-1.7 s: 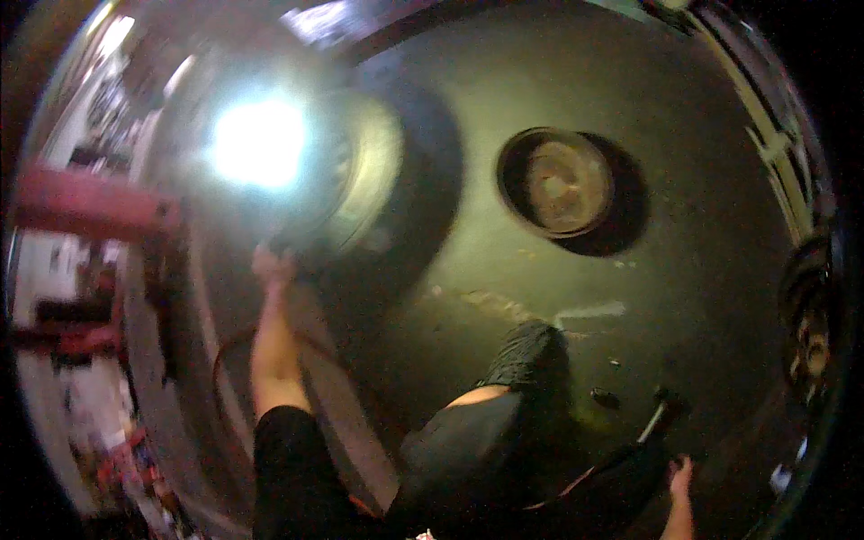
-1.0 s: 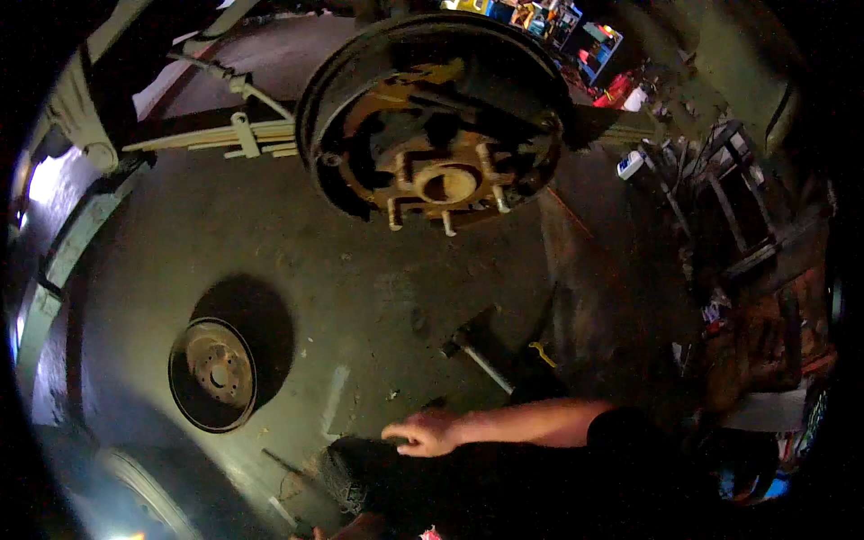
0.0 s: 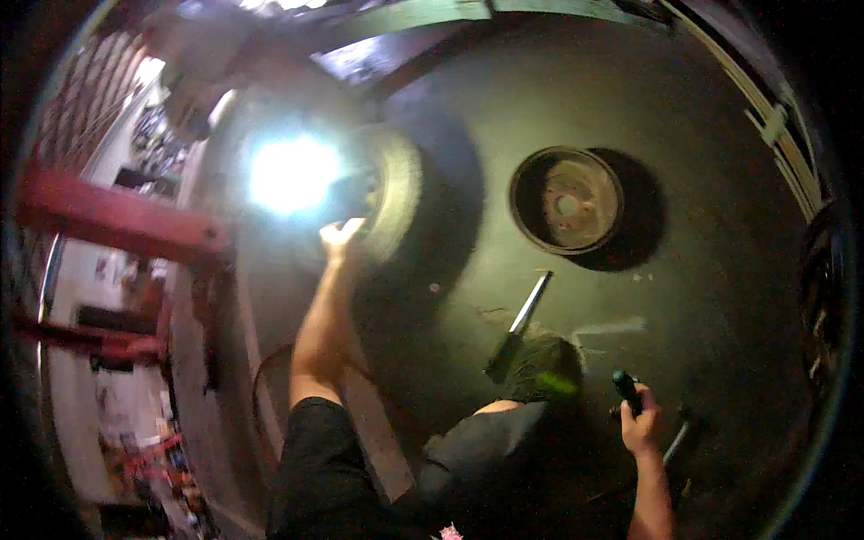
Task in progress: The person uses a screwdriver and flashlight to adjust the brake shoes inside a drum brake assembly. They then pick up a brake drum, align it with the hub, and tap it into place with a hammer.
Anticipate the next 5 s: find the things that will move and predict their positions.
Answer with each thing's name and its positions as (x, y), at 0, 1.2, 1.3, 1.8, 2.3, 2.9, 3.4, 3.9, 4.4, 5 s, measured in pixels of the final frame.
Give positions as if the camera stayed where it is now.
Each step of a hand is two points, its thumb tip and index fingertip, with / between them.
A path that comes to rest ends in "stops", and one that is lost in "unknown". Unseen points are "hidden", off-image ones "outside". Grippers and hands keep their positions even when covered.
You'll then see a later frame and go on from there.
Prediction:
black LED work light: (294, 175) (706, 178) (741, 180) (760, 165) (775, 200) (784, 219) (775, 186) (780, 200) (767, 150) (749, 121)
green-handled screwdriver: (628, 393) (695, 386) (701, 381) (735, 395) (758, 381) (766, 353) (756, 326) (767, 312) (770, 309) (746, 291)
left hand: (386, 239)/(380, 244) (657, 185)/(653, 143) (692, 197)/(685, 155) (732, 198)/(735, 166) (731, 219)/(739, 192) (744, 238)/(746, 202) (743, 230)/(744, 202) (737, 209)/(742, 166) (733, 206)/(737, 156) (727, 196)/(724, 156)
right hand: (626, 402)/(632, 389) (676, 368)/(679, 371) (684, 373)/(689, 377) (735, 367)/(738, 361) (759, 369)/(768, 355) (770, 319)/(782, 312) (760, 287)/(772, 288) (767, 273)/(778, 268) (771, 283)/(778, 279) (742, 276)/(749, 268)

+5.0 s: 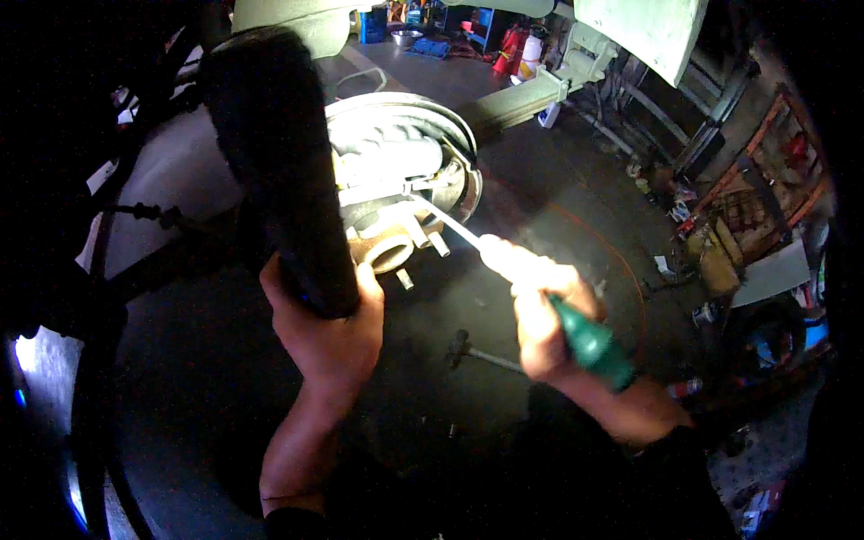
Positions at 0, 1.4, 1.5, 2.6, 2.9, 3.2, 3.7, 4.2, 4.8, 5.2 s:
black LED work light: (286, 169) (288, 212) (296, 212) (298, 204) (292, 212) (275, 216) (303, 206) (303, 202) (307, 207) (301, 203)
green-handled screwdriver: (547, 300) (596, 229) (600, 214) (562, 106) (555, 193) (554, 136) (547, 144) (546, 136) (551, 190) (544, 104)
left hand: (358, 272)/(301, 250) (361, 281)/(320, 269) (362, 282)/(310, 265) (364, 283)/(309, 258) (357, 291)/(301, 267) (358, 283)/(298, 262) (352, 287)/(303, 264) stops
right hand: (519, 301)/(509, 283) (561, 219)/(542, 214) (564, 198)/(540, 195) (533, 101)/(503, 120) (512, 189)/(487, 193) (512, 155)/(489, 148) (506, 157)/(485, 156) (511, 149)/(485, 149) (509, 186)/(496, 185) (509, 124)/(485, 137)

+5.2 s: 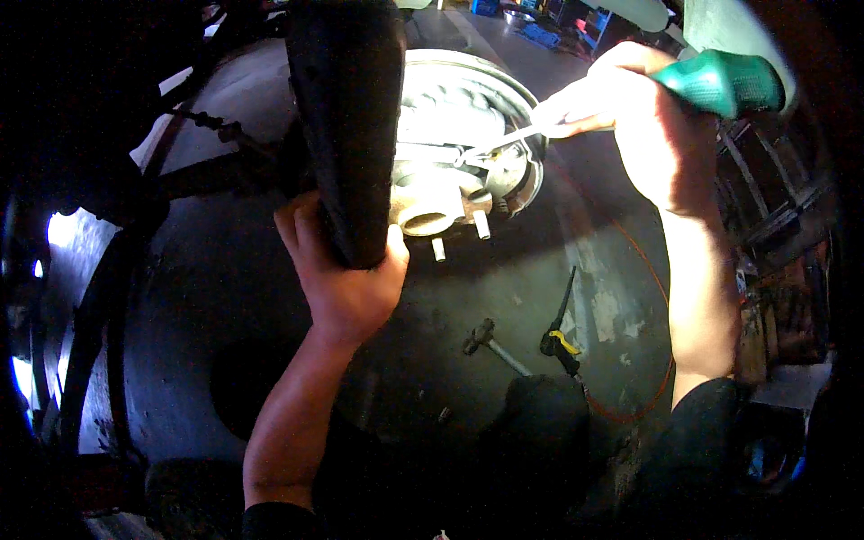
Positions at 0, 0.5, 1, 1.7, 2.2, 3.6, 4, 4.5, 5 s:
black LED work light: (348, 132) (337, 134) (338, 138) (343, 136) (259, 154) (292, 143) (305, 135) (294, 140) (283, 142)
green-handled screwdriver: (648, 88) (641, 77) (646, 144) (645, 126) (599, 289) (565, 315) (566, 308) (562, 317) (588, 280)
left hand: (378, 237)/(335, 193) (373, 237)/(332, 193) (378, 241)/(334, 198) (376, 238)/(331, 190) (349, 247)/(301, 210) (368, 246)/(328, 209) (367, 239)/(330, 207) (359, 240)/(330, 214) (355, 240)/(333, 219)
right hand: (603, 97)/(571, 106) (592, 94)/(574, 83) (591, 147)/(574, 129) (584, 135)/(569, 115) (565, 263)/(573, 249) (524, 301)/(542, 296) (512, 308)/(533, 297) (521, 308)/(540, 304) (567, 257)/(555, 241)

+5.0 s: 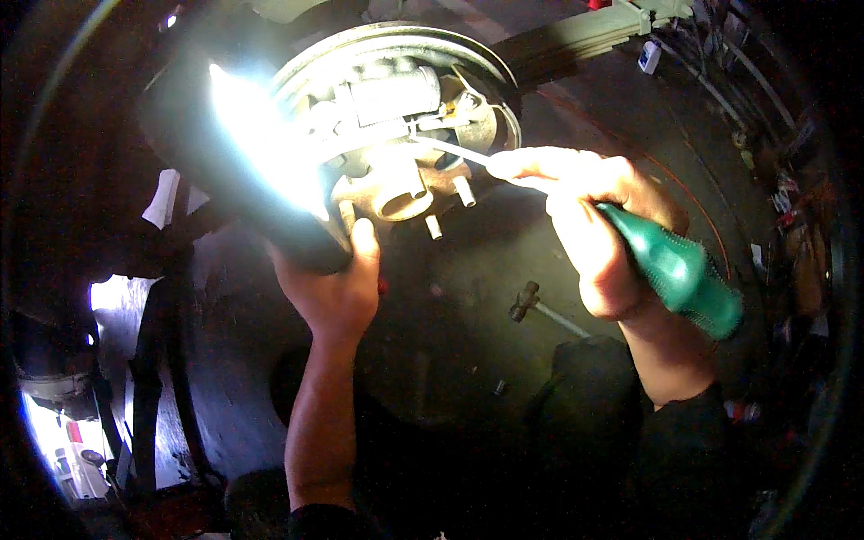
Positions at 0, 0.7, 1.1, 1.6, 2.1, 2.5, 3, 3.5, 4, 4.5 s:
black LED work light: (250, 155) (275, 174) (264, 156) (315, 183) (335, 225) (303, 191) (244, 226) (274, 374) (186, 279) (223, 260)
green-handled screwdriver: (601, 213) (528, 281) (486, 321) (481, 323) (480, 332) (447, 311) (414, 274) (473, 270) (450, 333) (466, 367)
left hand: (351, 226)/(324, 212) (356, 248)/(312, 212) (351, 244)/(316, 217) (360, 285)/(317, 253) (380, 294)/(369, 279) (368, 279)/(358, 264) (333, 295)/(318, 282) (318, 399)/(296, 397) (250, 302)/(243, 305) (287, 287)/(278, 284)
right hand: (566, 189)/(545, 172) (501, 253)/(501, 242) (455, 278)/(448, 274) (458, 308)/(460, 293) (467, 283)/(462, 275) (432, 271)/(441, 269) (417, 276)/(425, 278) (469, 304)/(466, 294) (455, 339)/(448, 330) (476, 352)/(461, 345)

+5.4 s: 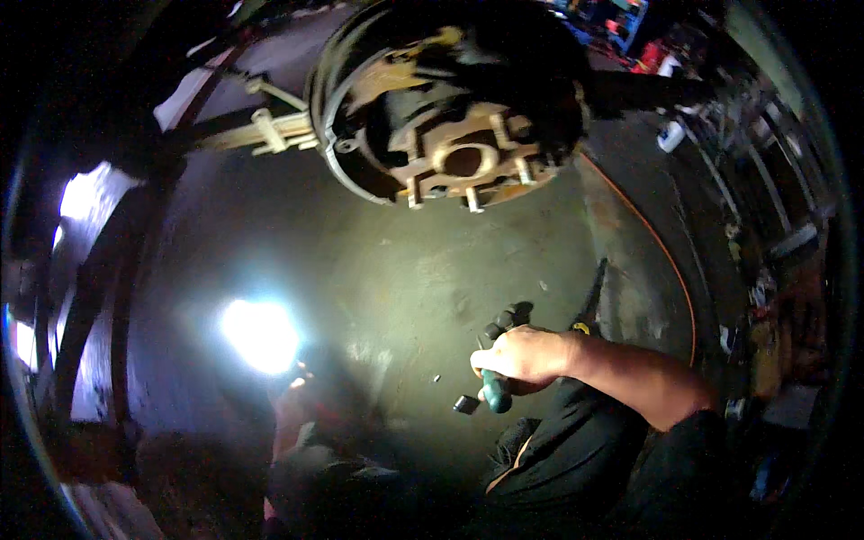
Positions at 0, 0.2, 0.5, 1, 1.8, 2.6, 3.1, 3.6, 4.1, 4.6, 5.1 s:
black LED work light: (262, 340) (235, 345) (173, 239) outside (678, 109) outside outside outside outside outside outside
green-handled screwdriver: (493, 387) (487, 381) (451, 375) (449, 374) (463, 371) (452, 373) (462, 370) (509, 356) (480, 363) (591, 317) (632, 291)
black-handled screwdriver: (323, 444) (323, 444) (323, 444) (323, 444) (323, 444) (323, 444) (323, 444) (323, 444) (286, 397) (424, 320) (472, 277)
left hand: (326, 398)/(315, 386) (309, 393)/(297, 376) (253, 320)/(240, 279) outside (576, 35)/(664, 13) outside outside (325, 456)/(309, 459) (302, 436)/(287, 428) (400, 363)/(402, 330) (465, 312)/(454, 289)
right hand: (490, 391)/(490, 371) (478, 388)/(481, 370) (464, 380)/(454, 360) (461, 379)/(451, 360) (472, 378)/(455, 359) (458, 380)/(453, 362) (469, 378)/(460, 359) (499, 379)/(496, 357) (476, 370)/(480, 351) (558, 315)/(572, 302) (623, 293)/(618, 277)

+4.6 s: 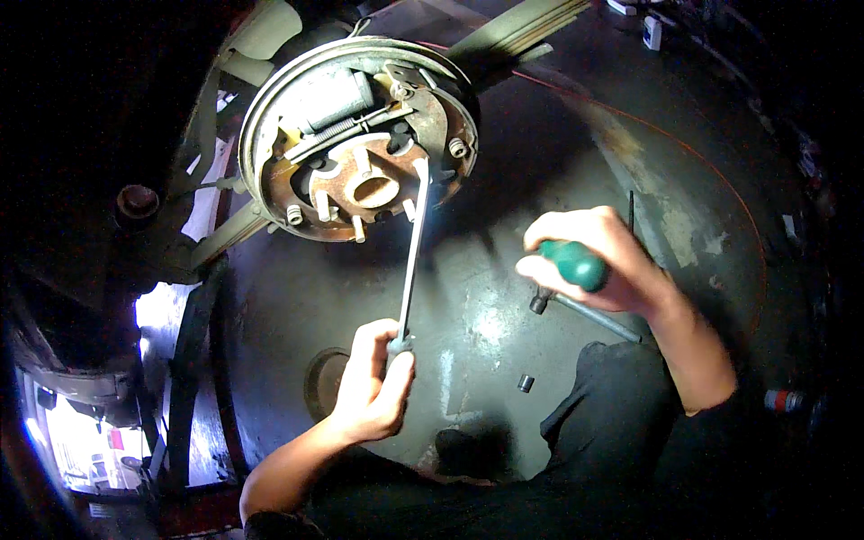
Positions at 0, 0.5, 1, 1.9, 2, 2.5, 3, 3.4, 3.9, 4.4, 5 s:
green-handled screwdriver: (567, 262) (602, 218) (553, 195) (463, 190) (458, 190) (473, 231) (474, 211) (473, 231) (483, 216) (489, 204) (456, 184)
black-handled screwdriver: (405, 317) (426, 273) (445, 263) (439, 266) stops
left hand: (407, 357)/(399, 330) (436, 300)/(426, 283) (462, 291)/(448, 273) (461, 297)/(450, 262) (459, 298)/(446, 258) (458, 307)/(446, 264) stops
right hand: (529, 273)/(539, 254) (590, 225)/(580, 210) (549, 224)/(547, 180) (444, 196)/(449, 175) (441, 199)/(437, 172) (443, 239)/(442, 209) (444, 231)/(447, 207) (448, 244)/(452, 222) (452, 233)/(454, 213) (445, 230)/(452, 204) (432, 201)/(443, 188)

